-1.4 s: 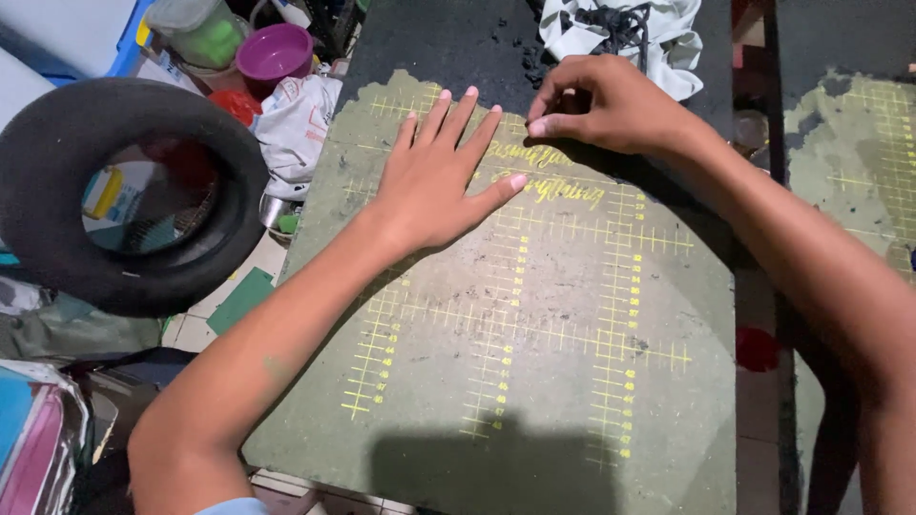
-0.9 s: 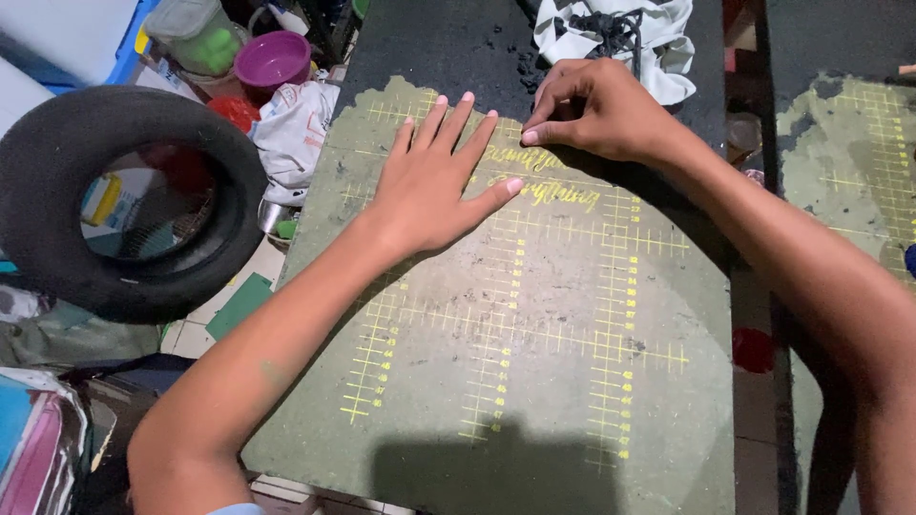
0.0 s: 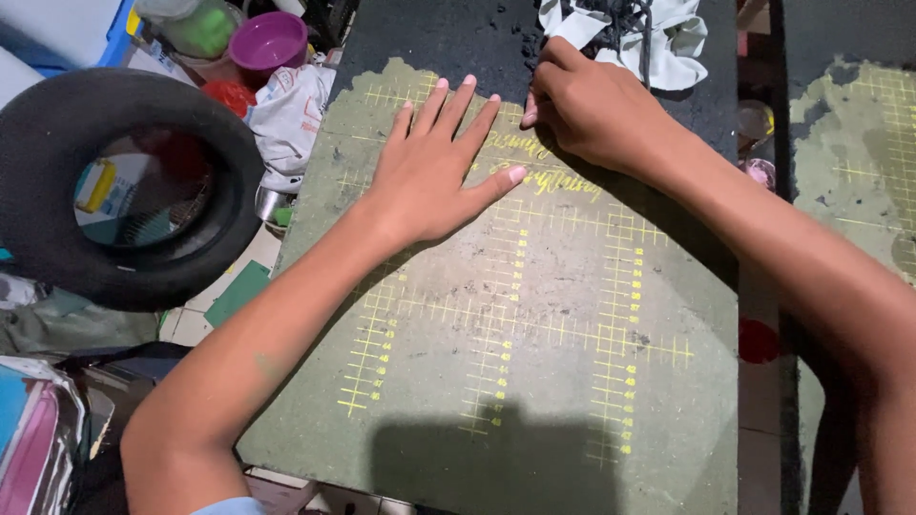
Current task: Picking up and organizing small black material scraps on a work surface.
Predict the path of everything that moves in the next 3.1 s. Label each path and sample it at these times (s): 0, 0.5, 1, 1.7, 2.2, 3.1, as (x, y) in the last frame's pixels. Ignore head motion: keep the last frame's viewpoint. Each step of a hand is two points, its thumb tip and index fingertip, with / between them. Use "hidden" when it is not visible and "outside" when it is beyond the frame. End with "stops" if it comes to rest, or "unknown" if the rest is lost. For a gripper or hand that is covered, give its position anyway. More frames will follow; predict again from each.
small black material scrap: (527, 119) (533, 105) (527, 113) (526, 110) (539, 80) (532, 106)
right hand: (537, 114)/(543, 107) (530, 109)/(539, 97) (526, 119)/(536, 115) (535, 113)/(545, 102) (538, 86)/(545, 88) (539, 113)/(553, 101)

